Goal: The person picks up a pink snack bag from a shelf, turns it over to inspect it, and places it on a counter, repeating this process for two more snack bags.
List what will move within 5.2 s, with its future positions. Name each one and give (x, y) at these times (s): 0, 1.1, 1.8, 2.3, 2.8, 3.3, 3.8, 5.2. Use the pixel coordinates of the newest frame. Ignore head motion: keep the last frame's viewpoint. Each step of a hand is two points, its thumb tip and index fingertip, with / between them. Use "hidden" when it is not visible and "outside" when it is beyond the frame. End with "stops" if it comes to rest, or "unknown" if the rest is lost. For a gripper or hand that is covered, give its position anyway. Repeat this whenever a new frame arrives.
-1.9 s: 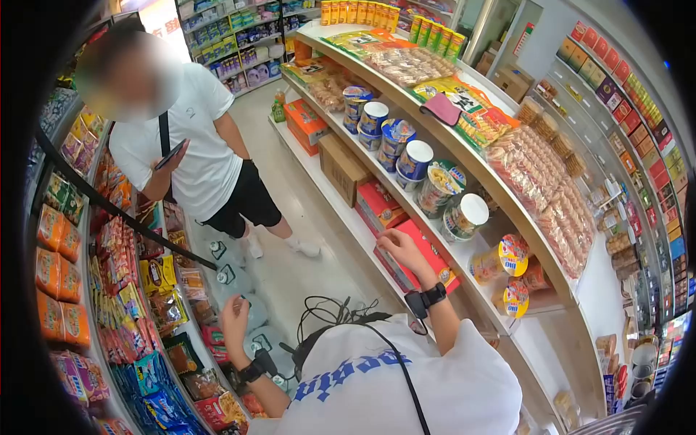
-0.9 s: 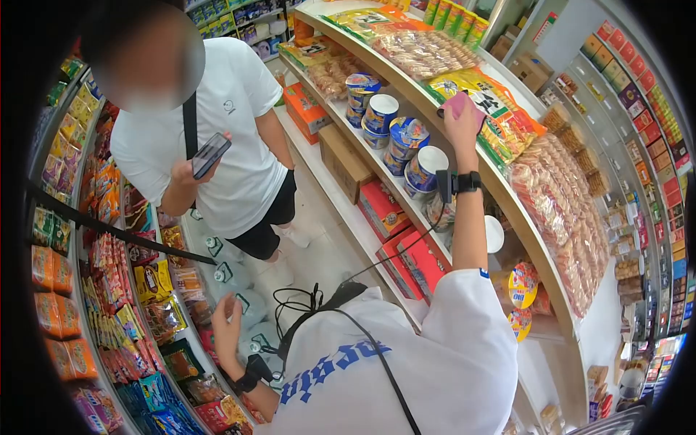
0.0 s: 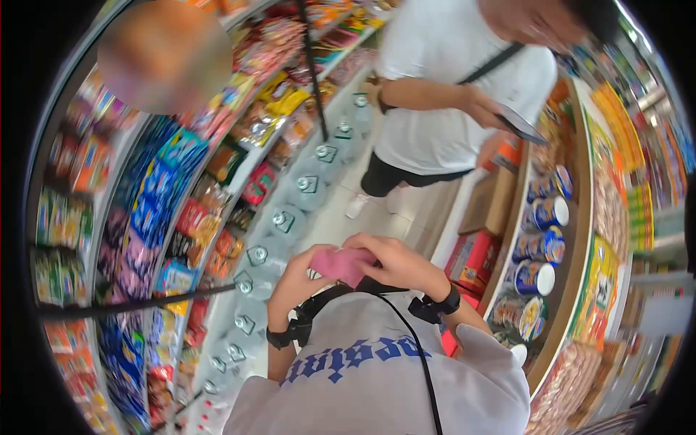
pink cloth with black edging: (343, 264) (264, 274) (244, 336) (223, 396) (212, 389) (203, 359) (208, 343) (202, 408)
left hand: (339, 277)/(335, 250) (282, 275)/(272, 262) (251, 326)/(250, 329) (239, 381)/(228, 371) (217, 367)/(214, 364) (199, 333)/(199, 329) (202, 325)/(192, 319) (217, 386)/(212, 381)
right hand: (361, 265)/(350, 246) (291, 258)/(283, 245) (257, 307)/(236, 292) (249, 350)/(233, 349) (245, 341)/(225, 344) (246, 319)/(228, 325) (250, 325)/(237, 323) (224, 379)/(213, 378)

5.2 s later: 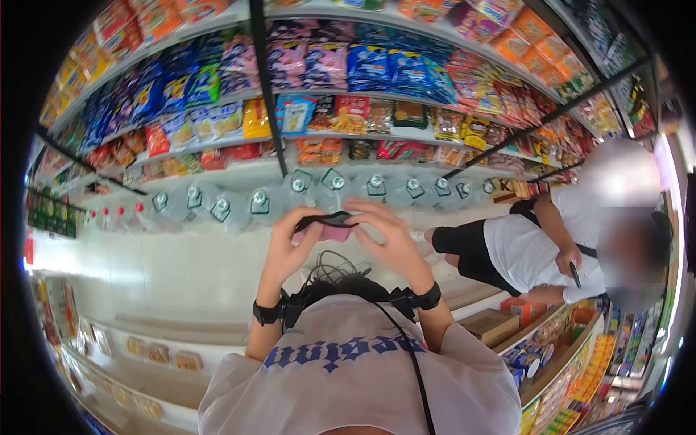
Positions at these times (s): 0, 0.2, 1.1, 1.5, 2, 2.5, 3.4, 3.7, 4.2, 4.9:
pink cloth with black edging: (326, 226) (352, 228) (428, 220) (447, 207) (437, 192) (428, 157) (387, 156) (354, 143) (374, 134) (453, 210)
pink snack bag: (239, 67) (239, 67) (239, 67) (239, 67) (239, 67) (239, 67) (227, 53) (232, 68) (337, 99) (420, 198)
left hand: (318, 226)/(322, 216) (346, 224)/(353, 217) (426, 192)/(426, 185) (428, 178)/(440, 190) (425, 172)/(427, 168) (282, 84)/(287, 85) (209, 59)/(205, 61) (208, 86)/(207, 87) (300, 113)/(299, 92) (425, 218)/(440, 179)
right hand: (356, 232)/(350, 219) (372, 242)/(375, 229) (442, 225)/(441, 221) (456, 235)/(449, 220) (445, 179)/(438, 166) (445, 149)/(436, 152) (404, 146)/(400, 146) (374, 130)/(367, 132) (350, 119)/(351, 106) (446, 207)/(466, 181)

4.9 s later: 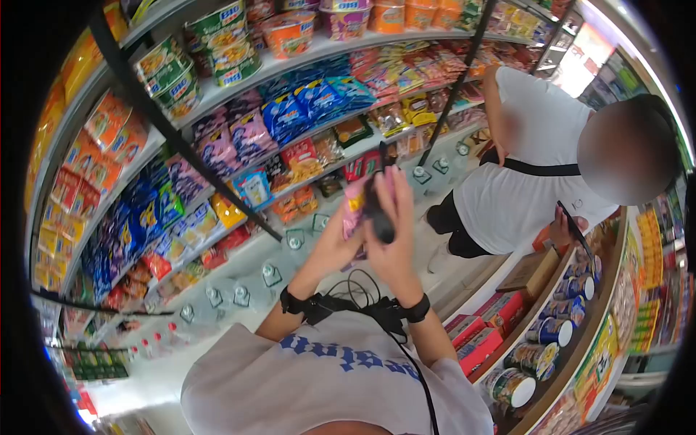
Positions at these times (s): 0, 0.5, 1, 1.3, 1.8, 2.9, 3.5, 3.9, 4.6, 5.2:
pink cloth with black edging: (378, 209) (310, 203) (339, 224) (335, 242) (353, 231) (453, 309) (550, 430) (509, 302) (353, 218) (327, 203)
pink snack bag: (355, 212) (303, 203) (295, 212) (312, 218) (313, 243) (430, 279) (574, 434) hidden hidden hidden
pink snack bag: (187, 179) (187, 179) (187, 179) (187, 179) (187, 179) (187, 179) (187, 179) (187, 179) (187, 179) (170, 182)
left hand: (368, 226)/(364, 186) (293, 197)/(314, 193) (262, 182)/(287, 181) (285, 207)/(286, 171) (305, 229)/(320, 215) (441, 254)/(445, 260) (509, 295)/(504, 297) (421, 218)/(424, 218) (170, 185)/(166, 194) (158, 198)/(156, 199)
right hand: (371, 210)/(376, 177) (291, 220)/(302, 184) (351, 215)/(341, 202) (311, 229)/(328, 216) (346, 224)/(375, 212) (451, 303)/(440, 299) (562, 430)/(561, 425) (516, 298)/(514, 292) (356, 205)/(356, 200) (330, 191)/(332, 185)

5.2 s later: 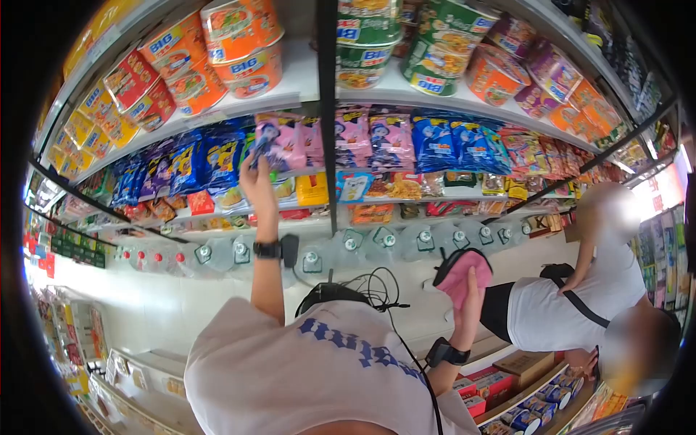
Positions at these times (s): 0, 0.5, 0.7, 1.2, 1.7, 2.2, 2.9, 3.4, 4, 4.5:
pink cloth with black edging: (462, 275) (433, 270) (464, 299) (493, 335) (520, 331) (502, 319) (512, 342) (514, 364) (507, 367) (523, 363)
pink snack bag: (280, 142) (387, 203) (452, 255) (467, 295) (485, 321) (495, 283) (503, 306) (499, 327) (495, 323) (481, 330)
left hand: (262, 158)/(256, 155) (351, 223)/(346, 211) (427, 270)/(429, 255) (482, 292)/(482, 276) (495, 346)/(514, 323) (495, 269)/(501, 283) (506, 301)/(513, 265) (522, 318)/(523, 320) (521, 325)/(522, 307) (501, 333)/(501, 324)
right hand: (473, 269)/(471, 259) (451, 259)/(434, 250) (466, 278)/(457, 262) (490, 324)/(488, 312) (508, 338)/(535, 327) (474, 322)/(497, 304) (495, 329)/(512, 318) (508, 360)/(525, 352) (508, 358)/(502, 354) (519, 351)/(522, 345)

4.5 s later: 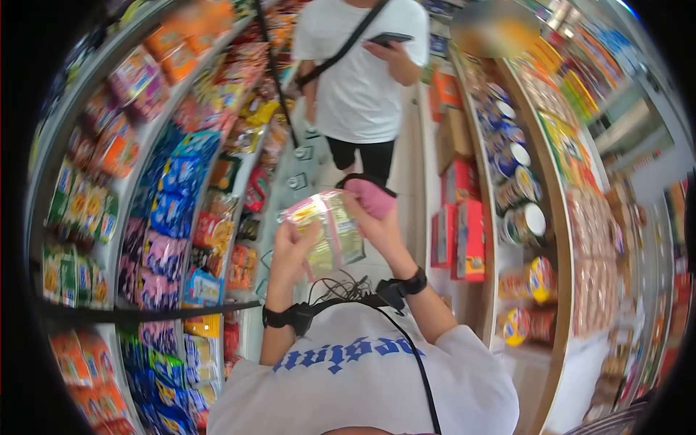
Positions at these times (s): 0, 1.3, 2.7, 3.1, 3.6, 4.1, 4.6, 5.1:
pink cloth with black edging: (370, 196) (589, 243) (639, 222) (618, 233) (642, 240) (608, 255) (479, 173) (361, 157)
pink snack bag: hidden (618, 236) (618, 236) (615, 227) (632, 228) (606, 239) hidden hidden
pink snack bag: (324, 232) (580, 215) (592, 231) (592, 231) (592, 231) (592, 231) hidden hidden
left hand: (313, 223)/(311, 215) (439, 199)/(438, 190) (445, 130)/(449, 137) (472, 129)/(472, 137) (467, 127)/(468, 134) (422, 138)/(427, 146) (363, 140)/(371, 144) (217, 295)/(217, 283)
right hand: (346, 203)/(345, 195) (594, 238)/(590, 235) (634, 210)/(636, 222) (611, 233)/(618, 235) (639, 237)/(643, 241) (607, 256)/(615, 252) (484, 163)/(478, 162) (365, 141)/(353, 142)

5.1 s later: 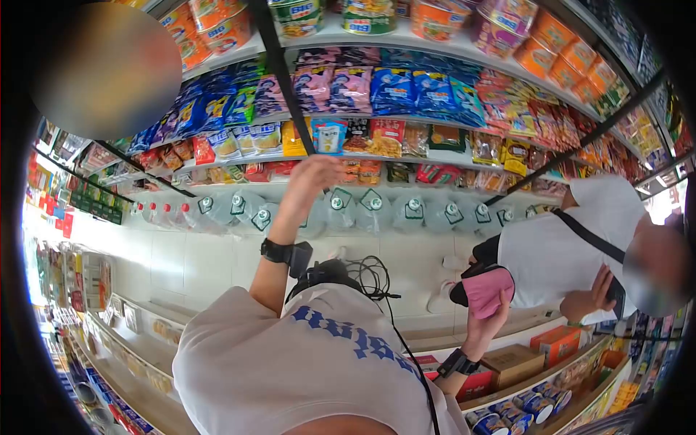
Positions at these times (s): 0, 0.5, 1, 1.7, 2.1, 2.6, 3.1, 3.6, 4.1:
pink cloth with black edging: (487, 289) (432, 257) (377, 223) (374, 194) (424, 253) (457, 276) (399, 217) (394, 237) (454, 323)
pink snack bag: (270, 98) (270, 98) (258, 87) (356, 154) (396, 200) (403, 253) (408, 205) (379, 188) (469, 303)
left hand: (321, 163)/(334, 160) (252, 99)/(247, 105) (246, 93)/(244, 94) (322, 155)/(326, 150) (397, 176)/(408, 167) (417, 242)/(429, 236) (404, 178)/(422, 193) (383, 144)/(397, 147) (461, 293)/(470, 301)
right hand: (504, 292)/(501, 277) (449, 257)/(449, 245) (391, 219)/(393, 210) (358, 175)/(360, 164) (416, 233)/(418, 222) (454, 259)/(457, 252) (375, 213)/(404, 188) (376, 219)/(396, 209) (429, 311)/(472, 313)

